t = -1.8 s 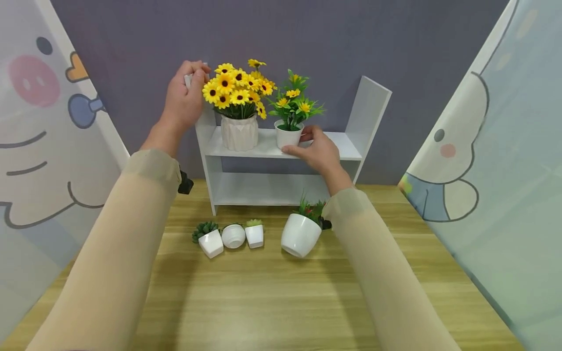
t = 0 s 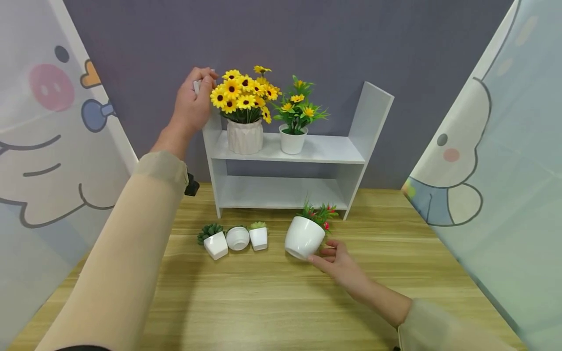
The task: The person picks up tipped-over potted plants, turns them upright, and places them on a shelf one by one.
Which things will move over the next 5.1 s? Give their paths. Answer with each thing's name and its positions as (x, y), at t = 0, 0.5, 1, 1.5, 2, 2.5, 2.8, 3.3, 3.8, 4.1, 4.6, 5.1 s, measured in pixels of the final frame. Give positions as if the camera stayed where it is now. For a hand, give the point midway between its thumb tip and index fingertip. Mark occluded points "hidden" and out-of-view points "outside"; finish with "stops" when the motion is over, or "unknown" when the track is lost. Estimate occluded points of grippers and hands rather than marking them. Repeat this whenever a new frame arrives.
red flowers in white pot: (307, 233) (305, 233) (302, 231) (303, 233) (306, 232) (309, 230) (313, 230) (313, 229) (314, 229) (315, 225) (326, 200) (339, 172)
right hand: (319, 253) (311, 242) (307, 237) (311, 240) (314, 241) (318, 239) (321, 239) (318, 238) (315, 236) (319, 232) (328, 211) (341, 182)

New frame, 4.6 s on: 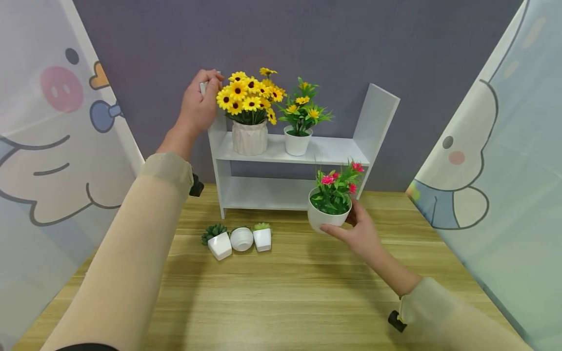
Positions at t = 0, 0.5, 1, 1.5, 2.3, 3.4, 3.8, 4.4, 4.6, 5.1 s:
red flowers in white pot: (330, 202) (344, 173) (351, 151) (353, 142) (345, 131) stops
right hand: (333, 212) (346, 184) (353, 159) (355, 148) (347, 138) (350, 135) (351, 135) (349, 160) (339, 180) (317, 225)

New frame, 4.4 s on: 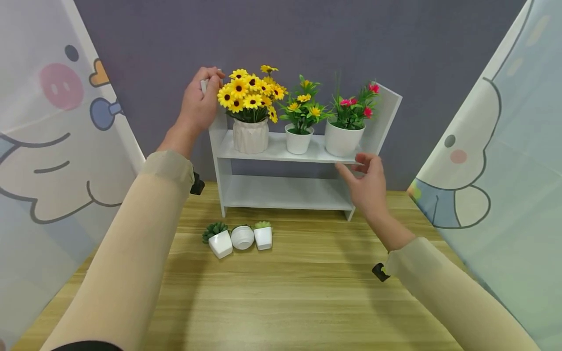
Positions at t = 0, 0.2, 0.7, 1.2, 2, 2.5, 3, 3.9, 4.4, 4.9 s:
light green succulent in square pot: (263, 235) (263, 235) (263, 235) (263, 235) (263, 233) (264, 233) (270, 231) (272, 230) (274, 231) (278, 232)
right hand: (350, 159) (341, 179) (318, 224) (293, 244) (263, 242) (263, 238) (270, 235) (268, 233) (272, 235) (279, 238)

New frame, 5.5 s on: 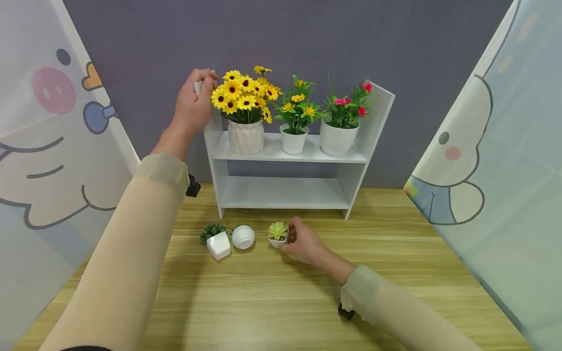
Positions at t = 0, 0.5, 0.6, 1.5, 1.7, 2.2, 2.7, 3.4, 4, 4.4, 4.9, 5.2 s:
light green succulent in square pot: (278, 234) (281, 235) (281, 235) (289, 228) (296, 222) (321, 203) (333, 199) (334, 195) stops
right hand: (281, 242) (284, 243) (285, 242) (291, 234) (299, 225) (326, 206) (338, 202) (340, 198) (341, 197) (341, 199) (341, 211) (331, 220)

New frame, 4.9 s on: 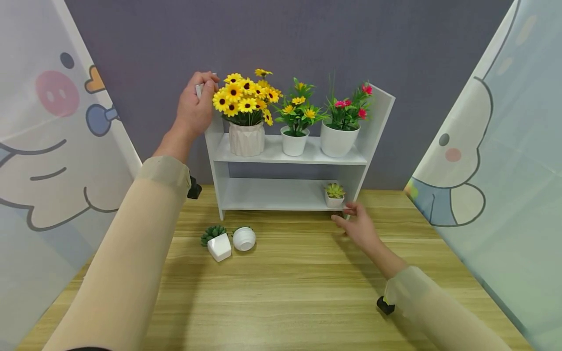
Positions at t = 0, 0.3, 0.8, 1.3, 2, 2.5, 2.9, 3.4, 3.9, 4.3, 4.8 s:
green succulent in round ribbed pot: (244, 239) (244, 239) (244, 239) (244, 239) (244, 239) (244, 238) (244, 238) (246, 241) (247, 244) (250, 244) (254, 249)
right hand: (341, 212) (331, 221) (307, 239) (284, 241) (254, 242) (243, 237) (243, 238) (244, 243) (249, 250) (254, 254) (253, 258)

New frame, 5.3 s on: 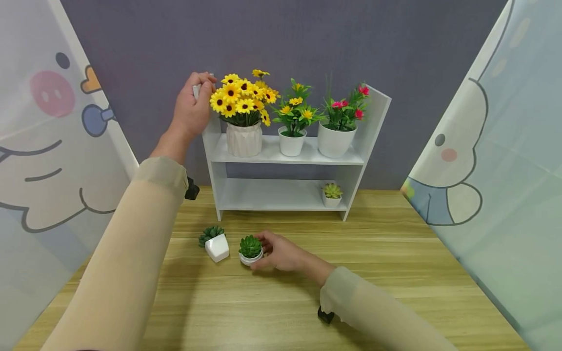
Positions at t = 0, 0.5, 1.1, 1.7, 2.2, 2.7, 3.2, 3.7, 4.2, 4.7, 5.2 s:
green succulent in round ribbed pot: (251, 251) (259, 232) (280, 203) (284, 198) stops
right hand: (248, 257) (259, 236) (281, 206) (284, 201) (283, 200) (283, 200) (289, 203) (303, 211) (291, 235) (259, 251) (232, 258)

